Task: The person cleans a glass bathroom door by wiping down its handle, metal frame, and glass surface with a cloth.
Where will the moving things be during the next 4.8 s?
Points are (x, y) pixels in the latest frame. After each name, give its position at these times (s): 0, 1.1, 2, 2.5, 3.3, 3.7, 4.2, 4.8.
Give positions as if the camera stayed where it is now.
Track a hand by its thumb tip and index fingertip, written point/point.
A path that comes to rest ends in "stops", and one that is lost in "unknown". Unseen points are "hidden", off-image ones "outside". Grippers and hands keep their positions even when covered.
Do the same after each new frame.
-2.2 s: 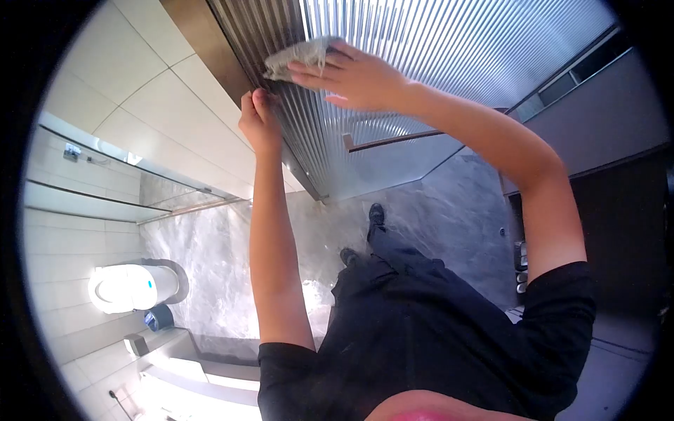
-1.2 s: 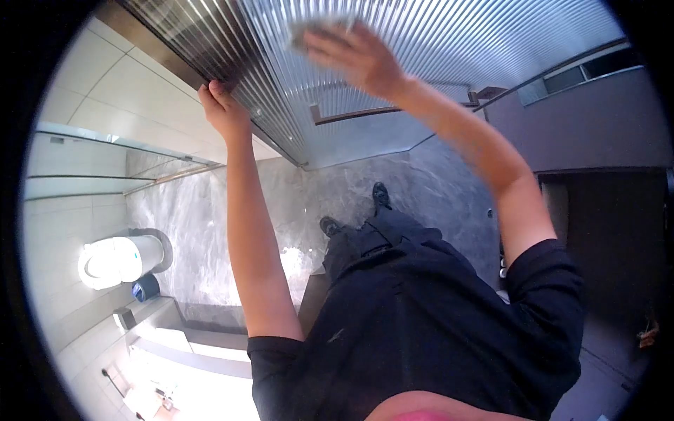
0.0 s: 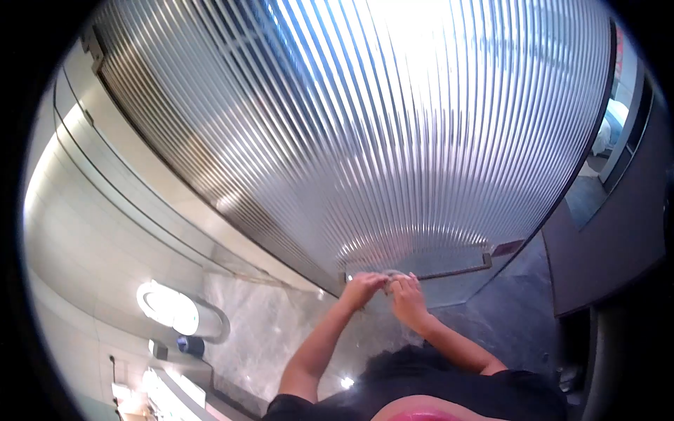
small gray cleaning cloth: (389, 279) (402, 276) (374, 279) (375, 281) (376, 282) (375, 282) (377, 280) (389, 276)
left hand: (382, 285)/(386, 279) (395, 286)/(395, 278) (367, 283)/(369, 279) (366, 286)/(368, 281) (369, 286)/(366, 283) (368, 286)/(366, 283) (376, 286)/(370, 277) (385, 282)/(388, 276)
right hand: (394, 293)/(391, 285) (421, 331)/(425, 312) (427, 381)/(434, 370) (436, 419)/(438, 414) (420, 416)/(419, 416) (416, 417)/(418, 417) (418, 406)/(418, 408) (417, 405)/(415, 406)

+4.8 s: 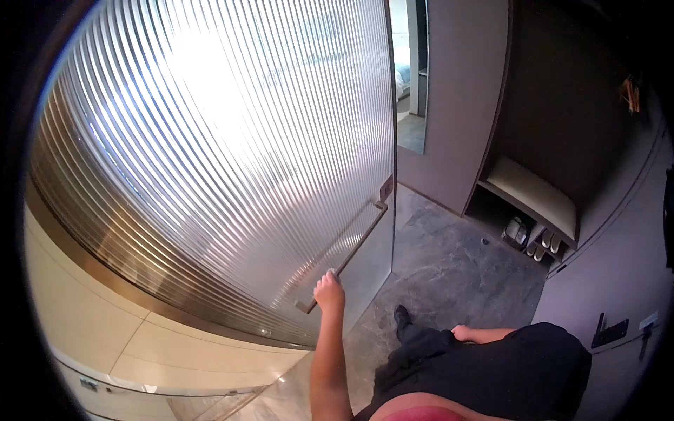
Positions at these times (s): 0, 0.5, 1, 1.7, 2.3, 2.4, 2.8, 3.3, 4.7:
small gray cleaning cloth: (332, 274) (328, 274) (327, 282) (328, 279) (330, 281) (333, 274) (332, 272) (332, 279) (360, 240)
left hand: (334, 280)/(331, 275) (333, 282)/(329, 275) (333, 285)/(322, 286) (330, 289)/(325, 284) (334, 285)/(328, 284) (334, 280)/(329, 279) (337, 276)/(327, 272) (330, 291)/(322, 288) (334, 289)/(324, 283)
right hand: (451, 336)/(451, 339) (450, 335)/(450, 337) (446, 337)/(448, 334) (441, 317)/(442, 314) (354, 269)/(347, 264) (351, 272)/(343, 267) (339, 273)/(332, 269) (342, 272)/(338, 269) (365, 242)/(360, 243)

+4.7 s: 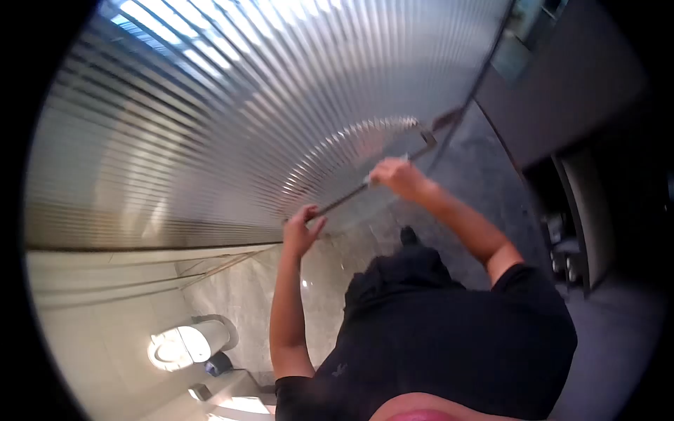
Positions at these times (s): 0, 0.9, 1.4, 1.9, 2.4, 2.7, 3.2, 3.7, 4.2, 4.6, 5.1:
small gray cleaning cloth: (379, 175) (434, 140) (428, 141) (419, 156) (405, 153) (408, 151) (407, 153) (411, 148) (409, 153) (403, 157) (394, 162)
left hand: (325, 220)/(318, 207) (307, 212)/(297, 203) (280, 223)/(289, 222) (280, 224)/(290, 221) (279, 224)/(289, 221) (279, 225)/(290, 222) (413, 195)/(412, 180) (424, 154)/(423, 128) (429, 151)/(418, 145) (425, 156)/(410, 153) (419, 155)/(411, 152)
right hand: (384, 179)/(378, 178) (438, 129)/(434, 128) (428, 131)/(427, 134) (421, 148)/(421, 147) (419, 142)/(414, 144) (423, 140)/(418, 142) (421, 141)/(417, 143) (422, 140)/(419, 145) (427, 134)/(423, 143) (431, 134)/(424, 144) (432, 133)/(426, 145)

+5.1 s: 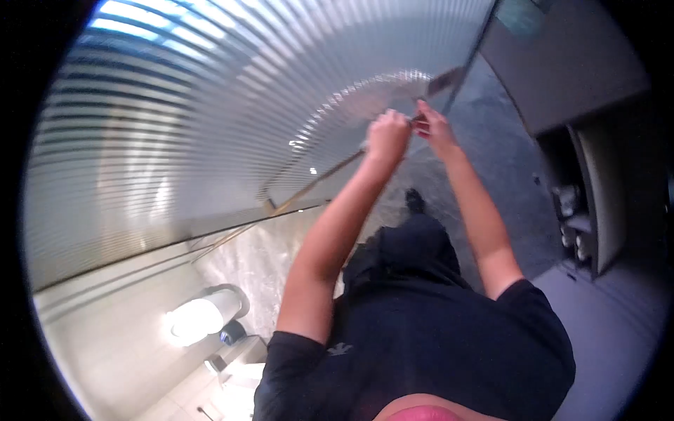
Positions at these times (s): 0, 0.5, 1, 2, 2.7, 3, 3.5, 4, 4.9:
small gray cleaning cloth: (379, 135) (359, 152) (279, 199) (368, 233) (357, 289) (358, 299) (376, 300) (367, 315) (346, 320)
left hand: (407, 125)/(398, 123) (386, 133)/(383, 132) (293, 203)/(290, 197) (352, 244)/(349, 235) (343, 299)/(337, 296) (348, 308)/(343, 305) (353, 307)/(353, 302) (345, 321)/(343, 319) (335, 324)/(329, 319)
right hand: (422, 100)/(416, 113) (426, 101)/(419, 110) (430, 112)/(419, 119) (382, 224)/(376, 217) (365, 283)/(365, 275) (365, 292)/(367, 285) (383, 287)/(382, 282) (370, 308)/(372, 301) (380, 268)/(372, 250)

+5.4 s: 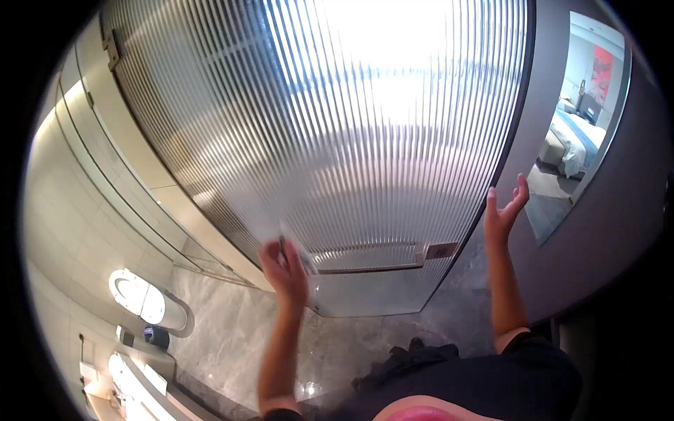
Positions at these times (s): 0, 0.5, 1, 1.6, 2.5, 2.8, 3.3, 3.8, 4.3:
small gray cleaning cloth: (297, 250) (374, 179) (465, 100) (498, 46) (490, 166) (472, 185) (455, 227) (452, 235) (464, 237)
left hand: (288, 245)/(279, 242) outside (459, 110)/(461, 98) (491, 102)/(505, 63) (466, 225)/(490, 181) (453, 238)/(476, 197) (439, 261)/(454, 234) (437, 268)/(448, 249) (389, 286)/(398, 261)
right hand: (496, 190)/(521, 177) (499, 153)/(491, 165) (500, 155)/(489, 166) (499, 156)/(489, 169) (497, 174)/(482, 167) (491, 181)/(487, 170) (467, 231)/(476, 224) (457, 235)/(455, 234) (454, 237)/(460, 241)

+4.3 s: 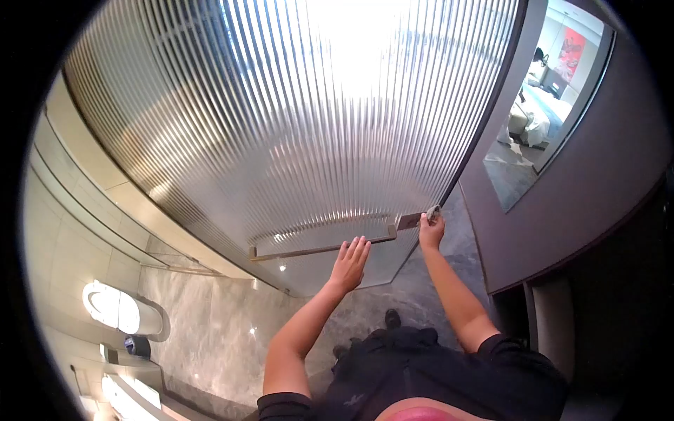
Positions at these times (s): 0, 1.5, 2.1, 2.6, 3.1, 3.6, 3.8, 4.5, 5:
small gray cleaning cloth: (433, 214) (323, 250) (322, 252) (323, 242) (382, 151) (97, 116) (98, 31) (95, 131) (106, 158)
left hand: (360, 270)/(368, 243) (303, 277)/(304, 251) (315, 281)/(304, 251) (222, 252)/(213, 239) (113, 172)/(121, 165) (108, 163)/(122, 163) (104, 165)/(119, 165) (114, 166)/(122, 164) (104, 174)/(118, 169)
right hand: (422, 214)/(430, 217) (324, 256)/(324, 246) (321, 259)/(324, 251) (323, 244)/(328, 240) (390, 157)/(396, 140) (128, 151)/(90, 132) (129, 62)/(98, 37) (122, 154)/(96, 134) (143, 188)/(110, 166)

